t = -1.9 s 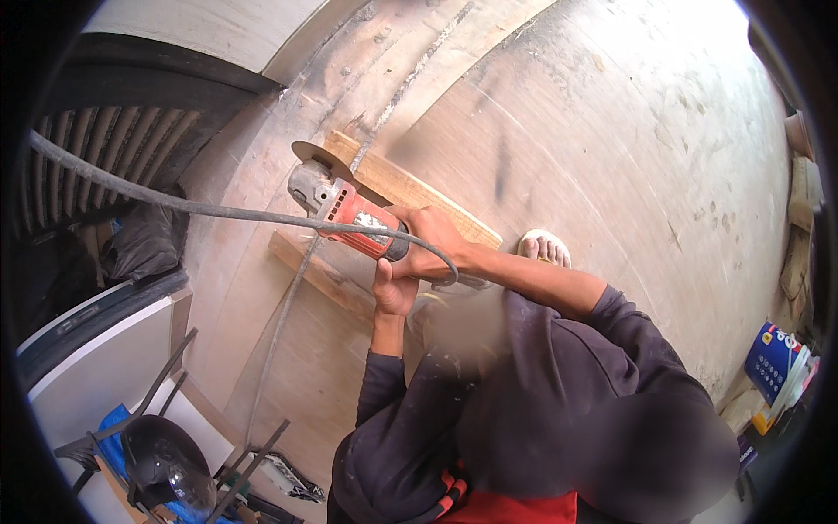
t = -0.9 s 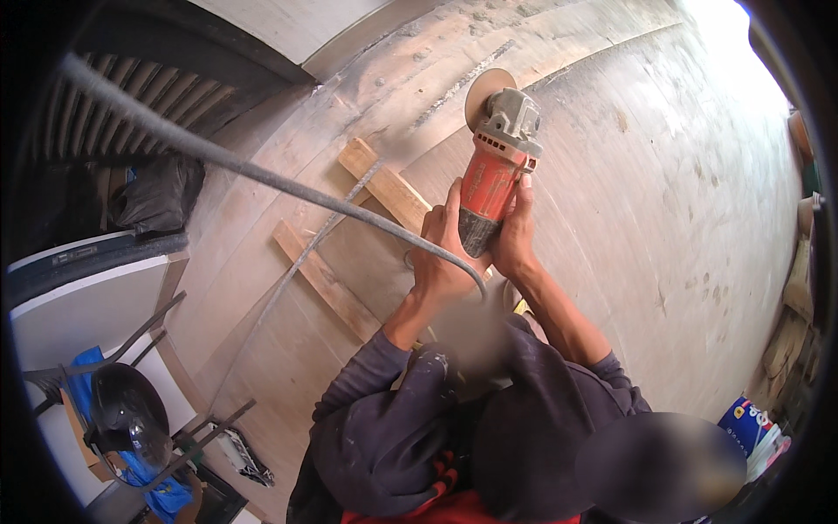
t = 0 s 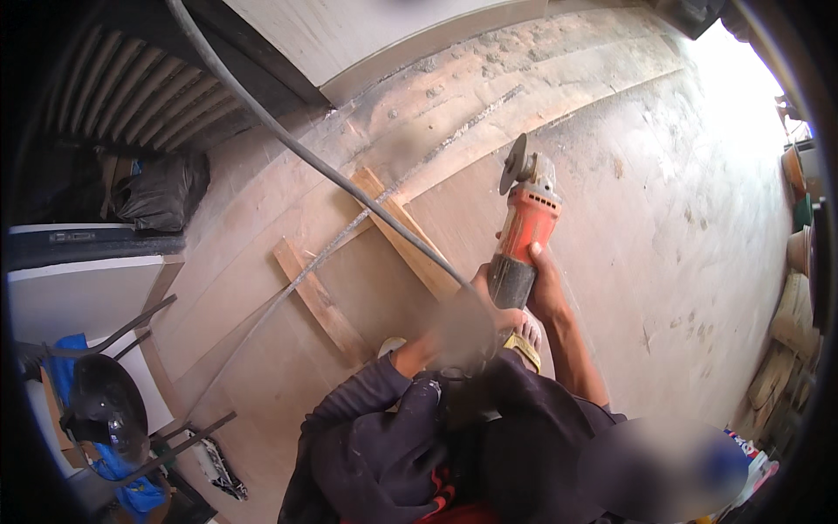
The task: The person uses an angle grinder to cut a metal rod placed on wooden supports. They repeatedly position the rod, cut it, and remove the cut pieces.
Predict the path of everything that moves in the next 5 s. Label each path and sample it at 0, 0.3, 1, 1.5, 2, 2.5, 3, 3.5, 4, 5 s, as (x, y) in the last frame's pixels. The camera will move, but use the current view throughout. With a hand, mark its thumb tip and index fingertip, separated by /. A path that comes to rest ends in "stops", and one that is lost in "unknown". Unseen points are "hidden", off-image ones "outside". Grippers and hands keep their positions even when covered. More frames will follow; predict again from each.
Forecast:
red angle grinder: (526, 228) (527, 234) (525, 226) (547, 199) (571, 164) (576, 163) (574, 161) stops
long ribbed metal rod: (340, 238) (340, 238) (340, 238) (340, 238) (340, 238) (340, 238) (340, 238) (318, 251) (326, 244) (338, 232)
left hand: (518, 316)/(501, 274) (521, 309)/(490, 265) (551, 312)/(520, 250) (499, 277)/(489, 249) (426, 312)/(419, 297) (433, 313)/(426, 297) (366, 292)/(351, 276) (318, 273)/(309, 267) (326, 267)/(316, 260) (339, 253)/(332, 252)
right hand: (532, 243)/(502, 239) (503, 252)/(512, 244) (540, 243)/(533, 239) (547, 221)/(552, 212) (560, 177)/(567, 174) (567, 175)/(581, 175) (573, 176)/(585, 179) (613, 244)/(613, 242) (478, 233)/(481, 220) (481, 120)/(495, 117)

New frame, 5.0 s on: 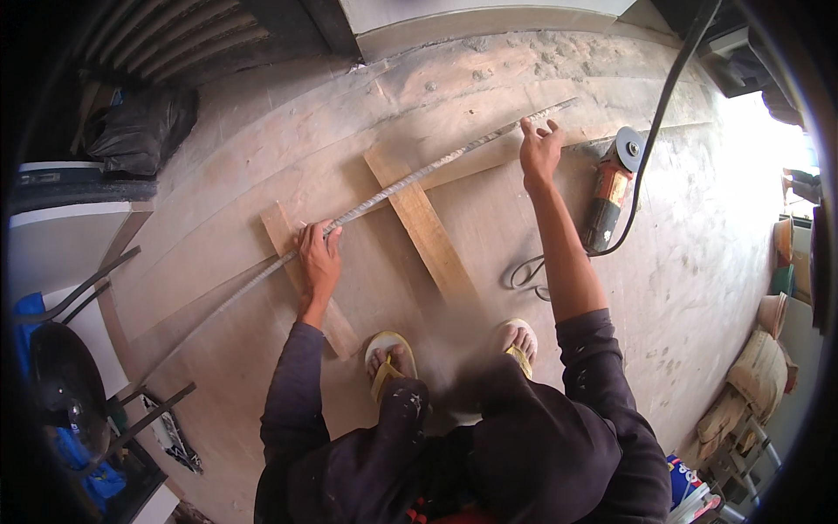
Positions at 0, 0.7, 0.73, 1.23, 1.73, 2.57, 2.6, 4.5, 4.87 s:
long ribbed metal rod: (354, 214) (363, 213) (368, 211) (363, 208) (362, 216) (362, 203) (362, 202) (360, 217) (371, 205)
left hand: (336, 229)/(328, 227) (357, 229)/(338, 238) (358, 229)/(339, 238) (362, 219)/(341, 231) (368, 221)/(342, 241) (354, 215)/(336, 230) (354, 216)/(336, 231) (354, 227)/(330, 237) (355, 221)/(334, 227)
right hand: (522, 118)/(534, 118) (535, 104)/(580, 126) (537, 104)/(582, 125) (560, 93)/(555, 105) (567, 102)/(564, 111) (499, 137)/(526, 128) (500, 138)/(527, 129) (511, 93)/(538, 81) (491, 207)/(494, 191)

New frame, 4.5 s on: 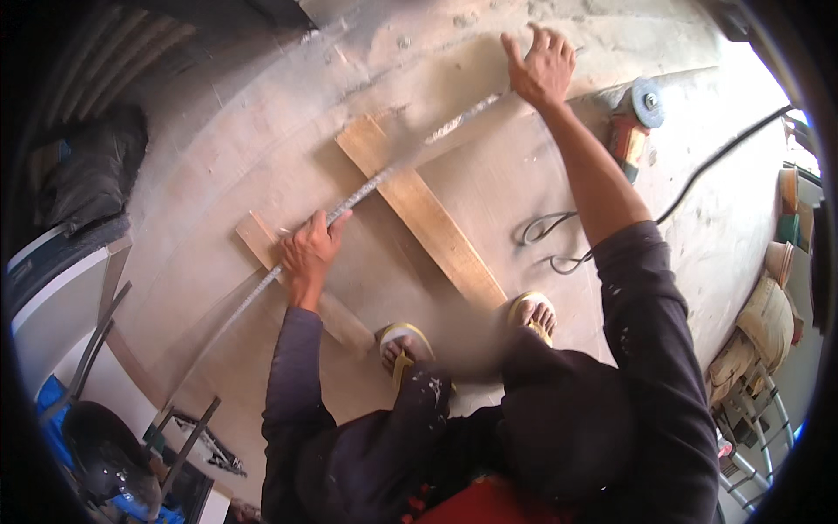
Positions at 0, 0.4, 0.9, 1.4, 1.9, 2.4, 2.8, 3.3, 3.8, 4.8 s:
red angle grinder: (631, 141) (631, 141) (623, 126) (616, 218) (556, 190) (577, 224) (591, 229) (519, 214) (398, 182) (405, 172)
long ribbed metal rod: (348, 203) (357, 187) (333, 223) (315, 247) (315, 247) (315, 247) (315, 247) (315, 247) (325, 226) (329, 198)
left hand: (343, 212)/(318, 228) (343, 208)/(321, 217) (378, 212)/(354, 191) (582, 277)/(568, 219) (563, 303)/(520, 249) (570, 339)/(547, 282) (573, 338)/(542, 282) (541, 342)/(541, 291) (320, 233)/(295, 217) (310, 211)/(305, 211)
right hand: (512, 30)/(541, 15) (507, 184)/(510, 164) (610, 133)/(631, 131) (629, 259)/(598, 204) (613, 216)/(558, 196) (635, 247)/(575, 230) (645, 242)/(585, 239) (534, 330)/(495, 242) (449, 258)/(456, 215) (440, 243)/(452, 210)

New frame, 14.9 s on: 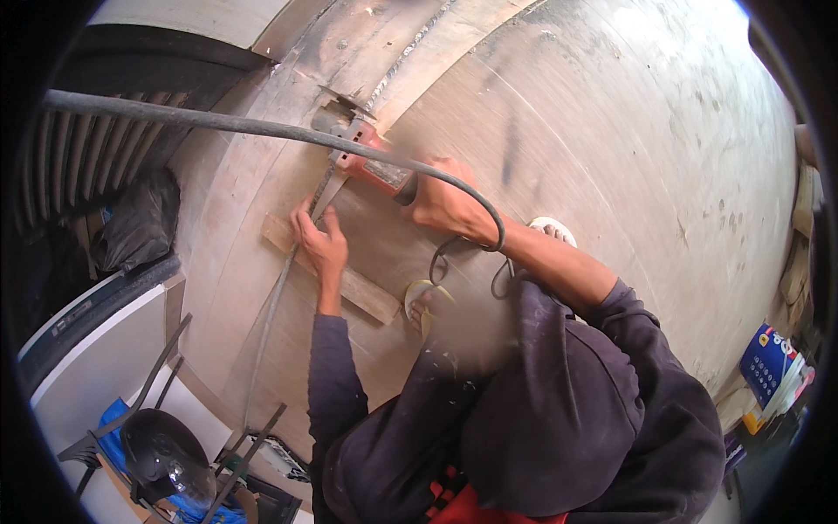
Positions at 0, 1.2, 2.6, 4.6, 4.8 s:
red angle grinder: (378, 162) (446, 146) (544, 84) (563, 65) (561, 63)
long ribbed metal rod: (317, 196) (302, 224) (302, 224) (316, 188) (318, 190)
left hand: (328, 208)/(314, 194) (481, 217)/(413, 172) (550, 166)/(515, 123) (315, 216)/(311, 205) (318, 217)/(312, 207)
right hand: (417, 202)/(419, 171) (484, 118)/(433, 132) (534, 89)/(532, 90) (559, 63)/(567, 71) (579, 63)/(581, 71)

